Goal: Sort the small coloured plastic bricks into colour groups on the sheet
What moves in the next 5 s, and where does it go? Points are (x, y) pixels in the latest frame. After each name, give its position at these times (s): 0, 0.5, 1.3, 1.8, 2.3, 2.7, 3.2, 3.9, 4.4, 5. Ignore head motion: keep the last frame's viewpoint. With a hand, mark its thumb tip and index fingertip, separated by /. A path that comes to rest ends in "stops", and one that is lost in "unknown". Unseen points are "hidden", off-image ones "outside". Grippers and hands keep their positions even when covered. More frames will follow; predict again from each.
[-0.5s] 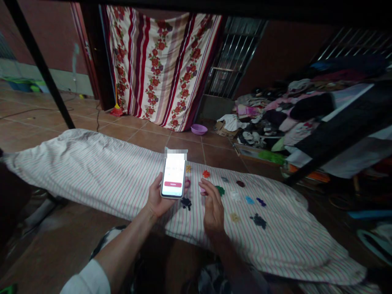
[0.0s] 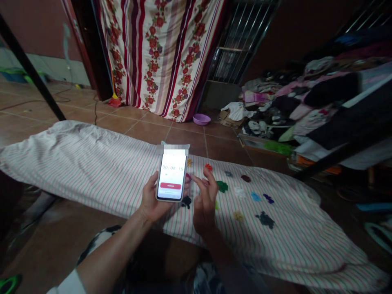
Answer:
right hand: (198, 195)/(190, 177) (195, 201)/(182, 184) (196, 197)/(184, 180) (200, 192)/(186, 181) (201, 188)/(188, 179) (198, 188)/(184, 181) (198, 187)/(184, 181) (197, 186)/(184, 178) (196, 185)/(184, 177) (194, 184)/(182, 176)

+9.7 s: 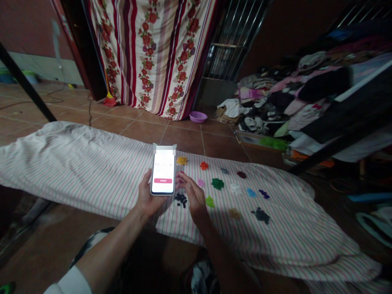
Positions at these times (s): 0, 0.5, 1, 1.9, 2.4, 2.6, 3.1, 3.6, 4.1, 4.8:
smartphone with lit screen: (164, 171) (163, 171) (163, 171) (163, 170) (163, 170) (163, 169) (163, 170) (162, 172) (161, 173) (160, 179)
left hand: (153, 169)/(169, 168) (153, 170)/(169, 167) (152, 170)/(170, 168) (153, 169)/(168, 167) (153, 169)/(168, 167) (153, 169)/(169, 167) (153, 169)/(169, 167) (152, 170)/(166, 168) (150, 171)/(165, 169) (151, 175)/(165, 176)
right hand: (188, 183)/(178, 174) (187, 183)/(177, 174) (187, 182)/(178, 174) (188, 182)/(177, 174) (187, 182)/(178, 173) (186, 182)/(177, 173) (185, 183)/(177, 175) (182, 184)/(174, 176) (181, 185)/(173, 177) (174, 200)/(171, 193)

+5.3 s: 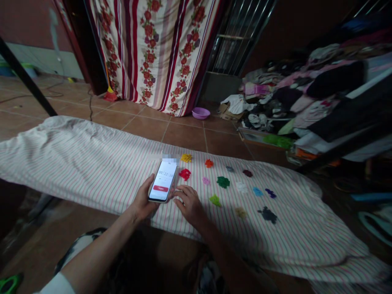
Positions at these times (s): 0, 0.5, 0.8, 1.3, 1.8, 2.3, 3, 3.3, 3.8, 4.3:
left hand: (155, 175)/(169, 177) (153, 176)/(165, 178) (153, 176)/(164, 177) (155, 174)/(166, 176) (155, 175)/(162, 176) (165, 173)/(166, 176) stops
right hand: (176, 199)/(173, 196) (180, 196)/(177, 199) (178, 200)/(176, 197) (194, 193)/(189, 192) (208, 200)/(205, 194) (214, 202)/(209, 195) (239, 212)/(233, 210) (237, 212)/(231, 209) (221, 185)/(220, 179) (218, 180)/(215, 178)

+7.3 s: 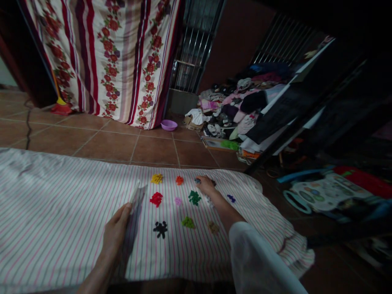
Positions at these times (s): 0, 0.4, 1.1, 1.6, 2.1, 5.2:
smartphone with lit screen: (134, 198) (133, 200) (133, 201) (133, 202) (133, 201) (127, 213)
left hand: (129, 205)/(131, 205) (129, 206)/(130, 205) (128, 207)/(130, 206) (128, 206)/(130, 206) (130, 205)/(131, 206) (124, 217)/(126, 217)
right hand: (197, 185)/(195, 179) (195, 183)/(193, 179) (211, 184)/(208, 180) (210, 182)/(208, 180) (211, 182)/(207, 178) (229, 221)/(224, 220)

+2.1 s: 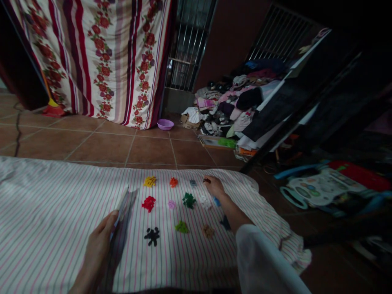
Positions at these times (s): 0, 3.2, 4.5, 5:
smartphone with lit screen: (121, 208) (113, 222) (111, 226) (112, 226)
left hand: (116, 213)/(119, 213) (109, 227)/(114, 225) stops
right hand: (207, 182)/(202, 178) (224, 223)/(219, 222) (223, 222)/(219, 221) (226, 221)/(220, 217)

